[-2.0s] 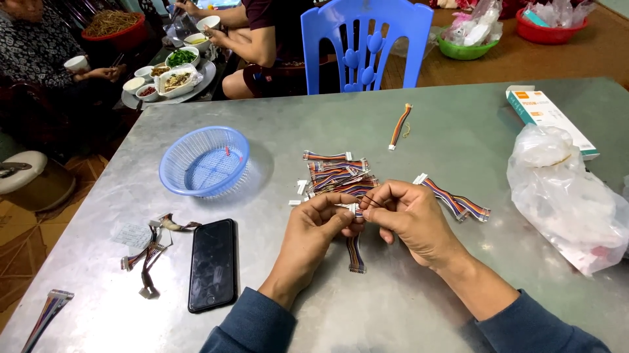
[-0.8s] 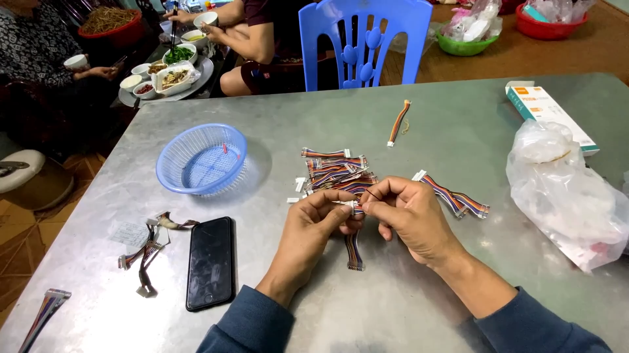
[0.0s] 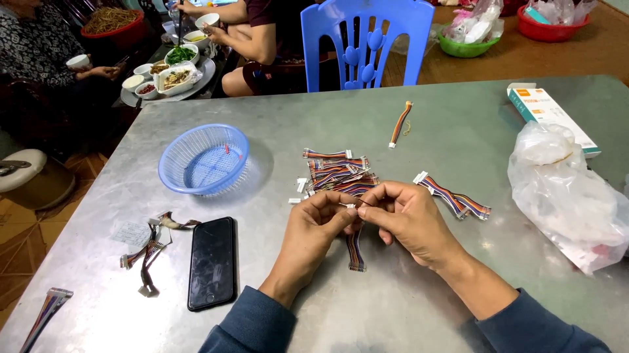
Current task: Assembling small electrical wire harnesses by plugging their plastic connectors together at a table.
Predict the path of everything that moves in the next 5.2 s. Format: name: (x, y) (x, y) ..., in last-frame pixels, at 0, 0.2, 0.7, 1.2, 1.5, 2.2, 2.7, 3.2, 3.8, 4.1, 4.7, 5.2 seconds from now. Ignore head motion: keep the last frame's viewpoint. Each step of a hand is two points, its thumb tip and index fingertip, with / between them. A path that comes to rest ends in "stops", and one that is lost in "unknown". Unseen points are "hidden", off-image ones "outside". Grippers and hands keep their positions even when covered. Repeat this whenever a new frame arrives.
multicolored ribbon wire harness: (366, 209) (366, 211) (364, 209) (363, 209) (363, 210) (423, 192) (451, 200) stops
small white plastic connector: (351, 207) (350, 207) (351, 207) (352, 207) (352, 207) (407, 184) (420, 180) stops
multicolored ribbon wire harness: hidden hidden hidden hidden hidden (356, 191) (356, 191) (358, 196) (379, 192) (370, 197) (361, 189) (388, 184)
multicolored wire harness with white plug: (354, 245) (354, 245) (354, 245) (354, 245) (354, 245) (354, 245) (354, 245) (354, 245) (335, 224) (341, 225) (349, 223) (345, 228)
left hand: (358, 212)/(357, 198) (357, 210)/(356, 199) (352, 209)/(356, 197) (348, 209)/(356, 197) (351, 209)/(358, 197) (319, 205)/(322, 193) (358, 224)/(352, 216) (337, 200)/(337, 204) (362, 217)/(349, 211) (370, 224)/(354, 206) (351, 205)/(351, 213) (366, 245)/(371, 240)
right hand: (356, 211)/(359, 208) (360, 205)/(363, 203) (365, 207)/(368, 208) (364, 209)/(367, 211) (360, 208)/(363, 207) (396, 189)/(393, 185) (371, 209)/(367, 208) (370, 201)/(368, 197) (373, 185)/(385, 197) (368, 190)/(375, 198) (361, 202)/(364, 208) (381, 180)/(381, 189)

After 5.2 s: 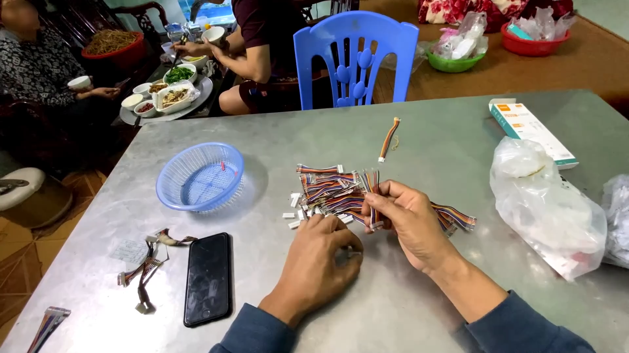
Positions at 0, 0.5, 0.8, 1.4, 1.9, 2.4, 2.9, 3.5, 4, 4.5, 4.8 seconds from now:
multicolored ribbon wire harness: (372, 199) (366, 202) (357, 213) (367, 209) (365, 210) (361, 214) stops
small white plastic connector: (352, 252) (343, 217) (343, 219) (341, 217) (333, 211) (334, 214) (339, 215) (342, 218) stops
left hand: (356, 257)/(360, 253) (337, 215)/(334, 211) (336, 215)/(337, 211) (339, 217)/(336, 209) (330, 213)/(337, 201) (333, 216)/(338, 203) (338, 218)/(340, 205) (339, 217)/(341, 211) (341, 225)/(342, 207) (341, 227)/(342, 209) (342, 220)/(343, 212)
right hand: (367, 195)/(368, 204) (356, 209)/(358, 210) (347, 222)/(350, 221) (348, 216)/(351, 213) (350, 220)/(349, 213) (345, 225)/(349, 225) (346, 228)/(348, 224) (343, 226)/(341, 222) (349, 225)/(354, 221) (346, 226)/(350, 223) (344, 227)/(350, 222)

